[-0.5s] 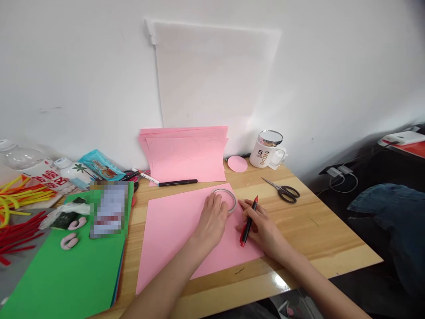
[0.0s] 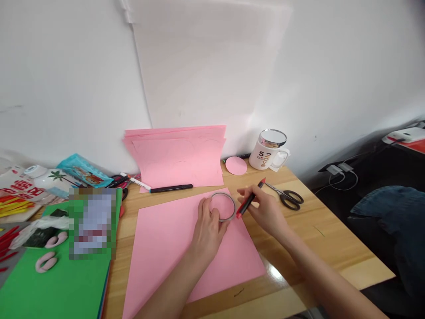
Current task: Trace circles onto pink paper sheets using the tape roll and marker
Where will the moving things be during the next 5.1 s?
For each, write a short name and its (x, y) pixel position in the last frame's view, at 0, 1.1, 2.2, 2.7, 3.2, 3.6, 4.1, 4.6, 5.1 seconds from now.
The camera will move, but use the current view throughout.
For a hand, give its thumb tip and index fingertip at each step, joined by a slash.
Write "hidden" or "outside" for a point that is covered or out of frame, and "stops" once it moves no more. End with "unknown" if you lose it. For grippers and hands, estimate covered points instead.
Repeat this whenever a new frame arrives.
red and black marker: (250, 198) (254, 185) (236, 179) (215, 177) (212, 176) (229, 172) (241, 183) (241, 184) (232, 175)
left hand: (224, 219)/(221, 222) (220, 217)/(221, 218) (223, 220)/(231, 212) (222, 220)/(233, 211) (221, 220)/(232, 211) (220, 221)/(230, 213) (223, 223)/(232, 213) (218, 214)/(230, 212) (216, 214)/(227, 210)
right hand: (241, 201)/(246, 203) (245, 175)/(238, 178) (226, 180)/(231, 180) (209, 183)/(211, 174) (210, 185)/(208, 176) (222, 180)/(225, 173) (235, 182)/(239, 181) (233, 185)/(239, 184) (224, 179)/(232, 178)

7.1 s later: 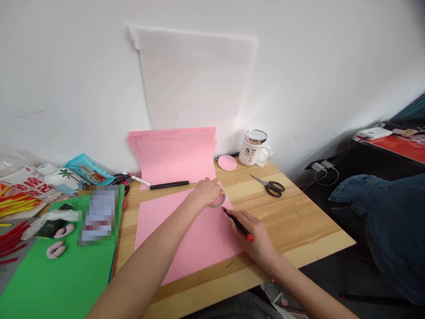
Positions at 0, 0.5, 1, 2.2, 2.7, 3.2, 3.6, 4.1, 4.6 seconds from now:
red and black marker: (238, 224) (222, 232) (228, 232) (235, 217) (225, 204) (226, 204) (227, 203) (228, 198) (234, 194)
left hand: (210, 202)/(219, 199) (210, 205)/(220, 197) (210, 205)/(219, 197) (210, 205)/(221, 194) (187, 187)/(194, 178) (193, 207)/(203, 203) (208, 227)/(216, 220) (214, 231)/(215, 225) (206, 223)/(215, 206)
right hand: (231, 220)/(224, 214) (220, 228)/(213, 224) (237, 236)/(216, 225) (241, 225)/(225, 215) (232, 212)/(219, 209) (233, 211)/(219, 207) (227, 209)/(220, 207) (223, 204)/(221, 201) (231, 199)/(226, 193)

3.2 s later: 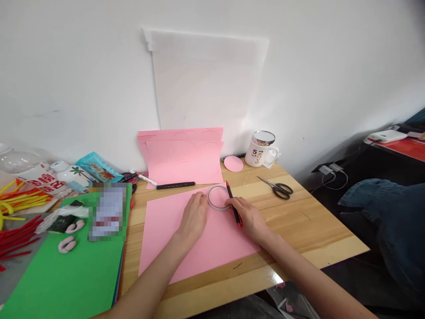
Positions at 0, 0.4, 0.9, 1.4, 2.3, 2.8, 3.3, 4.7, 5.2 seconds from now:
thin tape roll: (219, 198) (220, 197) (219, 195) (219, 194) (220, 193) (220, 193) (219, 192) (218, 193) (219, 188)
red and black marker: (233, 204) (234, 203) (236, 198) (242, 194) (243, 193) (238, 196) (237, 198) (236, 189) (236, 188)
left hand: (200, 206)/(210, 202) (215, 227)/(223, 220) (220, 231)/(221, 225) (212, 222)/(221, 206) (212, 221)/(223, 203) (213, 220)/(222, 204) (213, 215)/(210, 192) (216, 201)/(220, 200) unknown
right hand: (240, 212)/(226, 207) (234, 209)/(227, 207) (230, 204)/(228, 201) (238, 199)/(233, 194) (241, 202)/(236, 194) (239, 204)/(230, 196) (240, 208)/(229, 197) (232, 198)/(228, 195) unknown

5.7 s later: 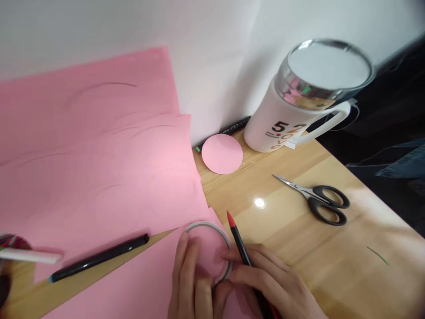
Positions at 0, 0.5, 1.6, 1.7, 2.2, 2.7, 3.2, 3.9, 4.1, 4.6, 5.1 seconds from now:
thin tape roll: (206, 253) (206, 270) (207, 262) (208, 264) (207, 263) (207, 258) (205, 263) (206, 259) (207, 256) (208, 263) (205, 296)
red and black marker: (248, 264) (257, 290) (260, 296) (195, 263) (174, 220) (154, 254) outside outside outside hidden (247, 312)
right hand: (247, 318)/(230, 281) (247, 297)/(237, 298) outside/(218, 259) (169, 276)/(189, 254) (164, 230)/(170, 229) (153, 260)/(154, 267) outside/(172, 298) outside outside unknown

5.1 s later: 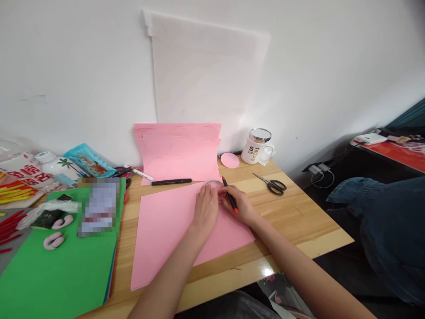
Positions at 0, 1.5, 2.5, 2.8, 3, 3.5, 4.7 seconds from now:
thin tape roll: (214, 192) (218, 219) stops
red and black marker: (230, 195) (243, 225) (229, 183) (226, 183) (225, 183) (221, 185) (243, 192)
left hand: (211, 198)/(216, 195) (211, 232)/(210, 229) (224, 228)/(228, 221) (223, 229)/(231, 220) (224, 229)/(232, 222) (220, 227)/(232, 226) (222, 229)/(230, 228)
right hand: (224, 200)/(219, 196) (230, 232)/(229, 221) (219, 179)/(220, 188) (217, 180)/(220, 190) (217, 182)/(219, 188) (215, 187)/(219, 181) (233, 193)/(240, 190)

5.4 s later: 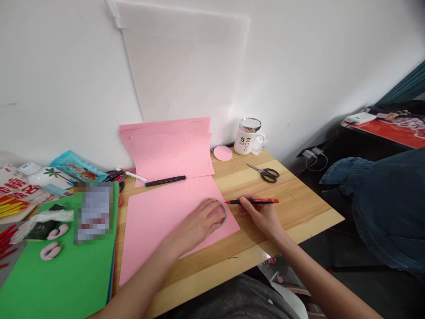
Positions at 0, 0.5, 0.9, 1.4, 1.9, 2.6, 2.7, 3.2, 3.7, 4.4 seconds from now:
red and black marker: (252, 201) (254, 216) (252, 250) (245, 262) (245, 266) (239, 260) (244, 261) (252, 261) (231, 262) (224, 265)
left hand: (224, 224)/(228, 223) (224, 224)/(225, 223) (222, 223)/(225, 222) (223, 225)/(224, 225) (217, 219)/(217, 228) (221, 218)/(218, 229) (221, 218)/(217, 229) (218, 217)/(215, 227) (220, 218)/(220, 225) (216, 220)/(220, 225)
right hand: (241, 198)/(238, 203) (238, 211)/(237, 214) (235, 238)/(233, 237) (227, 257)/(229, 263) (229, 261)/(221, 256) (230, 254)/(216, 247) (234, 255)/(220, 248) (239, 252)/(227, 244) (220, 252)/(212, 245) (216, 254)/(205, 243)

